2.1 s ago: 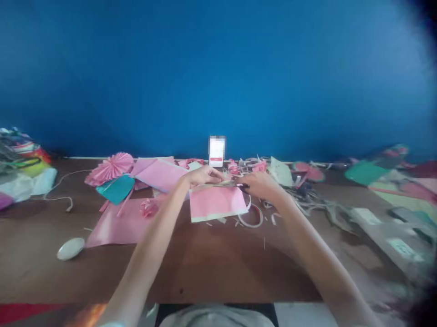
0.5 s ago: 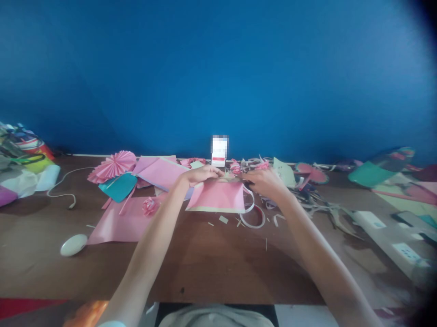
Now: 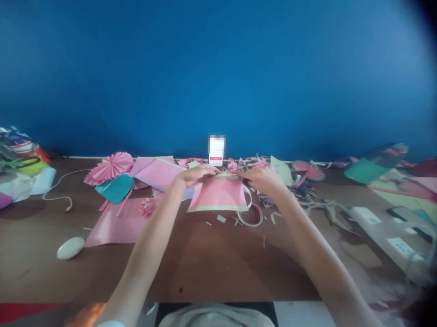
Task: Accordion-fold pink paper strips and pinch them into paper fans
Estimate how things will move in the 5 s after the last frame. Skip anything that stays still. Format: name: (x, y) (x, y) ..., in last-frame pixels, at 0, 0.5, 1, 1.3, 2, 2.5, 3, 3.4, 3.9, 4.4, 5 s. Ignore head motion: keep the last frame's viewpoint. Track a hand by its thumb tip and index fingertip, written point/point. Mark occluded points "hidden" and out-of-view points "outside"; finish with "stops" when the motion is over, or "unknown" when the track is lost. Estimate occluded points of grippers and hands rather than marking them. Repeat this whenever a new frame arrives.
pink paper sheet with pale green backing: (218, 194) (216, 196) (216, 199) (216, 202) (215, 201) (214, 200) (214, 201) (219, 192) (233, 179) (239, 173) (221, 189)
scissors: (236, 176) (239, 172) (237, 174) (246, 165) (248, 179) (249, 186) (249, 188) (250, 190) stops
left hand: (218, 173)/(223, 174) (218, 186)/(225, 179) (229, 176)/(224, 181) (217, 167)/(212, 174) (216, 196)/(212, 191) (214, 194)/(215, 189) (215, 195)/(216, 188) (221, 180)/(213, 186) (213, 174)/(209, 179) (211, 167)/(212, 163) (223, 176)/(218, 179)
right hand: (252, 179)/(238, 174) (257, 175)/(243, 168) (249, 177)/(239, 172) (255, 173)/(248, 158) (254, 186)/(252, 179) (260, 183)/(255, 183) (233, 190)/(235, 189) (238, 175)/(237, 175) (259, 160)/(257, 160) (265, 157)/(261, 154) (242, 169)/(238, 167)

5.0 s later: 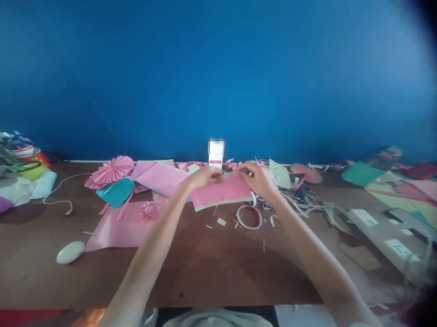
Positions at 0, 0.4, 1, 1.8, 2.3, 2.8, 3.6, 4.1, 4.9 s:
pink paper sheet with pale green backing: (221, 192) (223, 177) (222, 184) (218, 183) (216, 190) (229, 185) (233, 184) (230, 197) (229, 194)
left hand: (223, 179)/(218, 182) (215, 171)/(216, 172) (212, 189)/(213, 189) (207, 178)/(205, 180) (196, 190)/(199, 189) (228, 186)/(227, 177) (240, 170)/(234, 166) (242, 178)/(227, 190) (239, 174)/(242, 176)
right hand: (242, 172)/(237, 170) (245, 170)/(240, 170) (240, 190)/(236, 188) (237, 182)/(236, 182) (233, 192)/(232, 193) (237, 174)/(235, 174) (241, 164)/(235, 150) (239, 171)/(231, 162) (243, 168)/(240, 167)

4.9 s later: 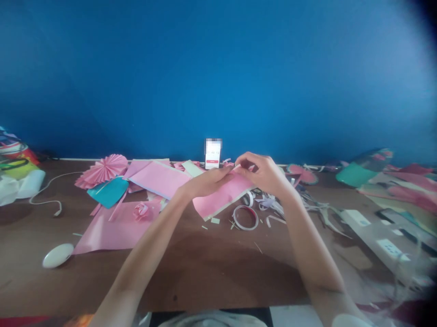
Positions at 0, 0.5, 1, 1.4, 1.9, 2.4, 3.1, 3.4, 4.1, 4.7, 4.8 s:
pink paper sheet with pale green backing: (223, 194) (225, 193) (221, 195) (221, 196) (223, 195) (222, 190) (220, 190) (220, 197) (220, 192) (221, 186) (222, 184)
left hand: (235, 174)/(238, 176) (234, 174)/(231, 179) (232, 174)/(231, 180) (233, 170)/(235, 175) (229, 173)/(230, 179) (227, 173)/(227, 175) (224, 178)/(229, 179) (226, 179)/(231, 182) (227, 179)/(226, 184) (222, 179)/(218, 186) (221, 178)/(217, 185)
right hand: (239, 168)/(236, 167) (239, 165)/(238, 168) (239, 169)/(232, 171) (239, 168)/(233, 168) (241, 164)/(234, 166) (238, 167)/(234, 171) (237, 171)/(230, 176) (234, 173)/(228, 177) (234, 174)/(233, 181) (239, 174)/(235, 179) (239, 174)/(235, 178)

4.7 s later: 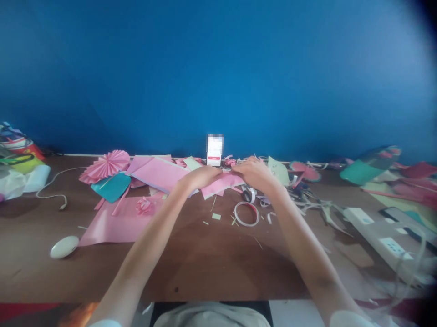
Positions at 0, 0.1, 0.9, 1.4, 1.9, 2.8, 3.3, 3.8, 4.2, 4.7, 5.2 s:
left hand: (223, 175)/(220, 182) (222, 175)/(219, 182) (230, 170)/(228, 172) (229, 169)/(227, 168) (229, 174)/(229, 170) (231, 179)/(230, 181) (231, 177)/(233, 182) (230, 179)/(220, 188) (227, 178)/(225, 183) (226, 178)/(223, 182) (231, 176)/(227, 184)
right hand: (240, 171)/(236, 176) (241, 170)/(237, 175) (236, 167)/(232, 170) (232, 169)/(230, 165) (234, 170)/(227, 166) (236, 174)/(228, 177) (236, 174)/(226, 172) (239, 175)/(231, 177) (235, 175)/(231, 176) (237, 173)/(233, 177) (237, 172)/(237, 179)

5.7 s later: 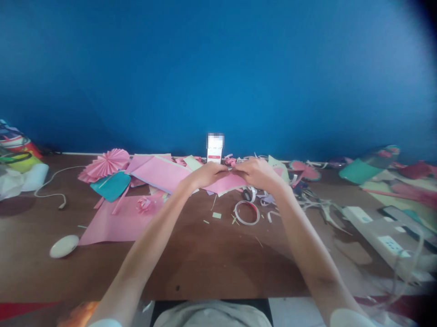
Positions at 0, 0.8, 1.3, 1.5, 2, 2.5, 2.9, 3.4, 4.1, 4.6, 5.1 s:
pink paper sheet with pale green backing: (227, 183) (231, 183) (239, 180) (239, 178) (234, 145) (228, 146) (227, 150) (225, 154) (224, 165) stops
left hand: (231, 172)/(228, 180) (227, 172)/(223, 178) (215, 169)/(213, 174) (216, 173)/(216, 174) (218, 155)/(211, 162) (211, 153)/(206, 160) (217, 156)/(215, 160) (209, 162)/(207, 162) (212, 167)/(221, 163) (211, 167)/(221, 164) (215, 167)/(215, 169)
right hand: (238, 170)/(236, 175) (239, 169)/(235, 172) (249, 168)/(243, 169) (253, 166)/(247, 168) (231, 176)/(219, 175) (236, 165)/(226, 162) (222, 183)/(220, 180) (234, 173)/(234, 179) (242, 166)/(243, 173) (243, 172)/(237, 176) (234, 176)/(246, 185)

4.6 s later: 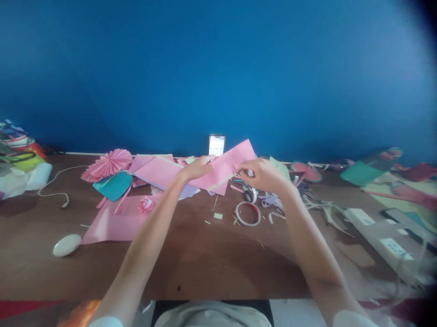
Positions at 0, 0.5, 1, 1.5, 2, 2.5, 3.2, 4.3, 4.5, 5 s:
pink paper sheet with pale green backing: (225, 165) (228, 165) (227, 164) (227, 167) (225, 178) (226, 176) (228, 175) (220, 191) (220, 187) (223, 190)
left hand: (212, 167)/(222, 164) (217, 167)/(216, 169) (215, 167)/(211, 169) (214, 168)/(220, 169) (226, 170)/(224, 179) (228, 170)/(227, 171) (217, 155)/(212, 167) (229, 178)/(233, 175) (229, 176)/(230, 179) (225, 181)/(233, 171)
right hand: (244, 173)/(239, 176) (235, 177)/(247, 185) (236, 175)/(223, 172) (242, 166)/(231, 162) (242, 166)/(233, 168) (241, 165)/(235, 168) (243, 164)/(236, 167) (237, 172)/(233, 168) (237, 171)/(233, 171) (240, 163)/(234, 164)

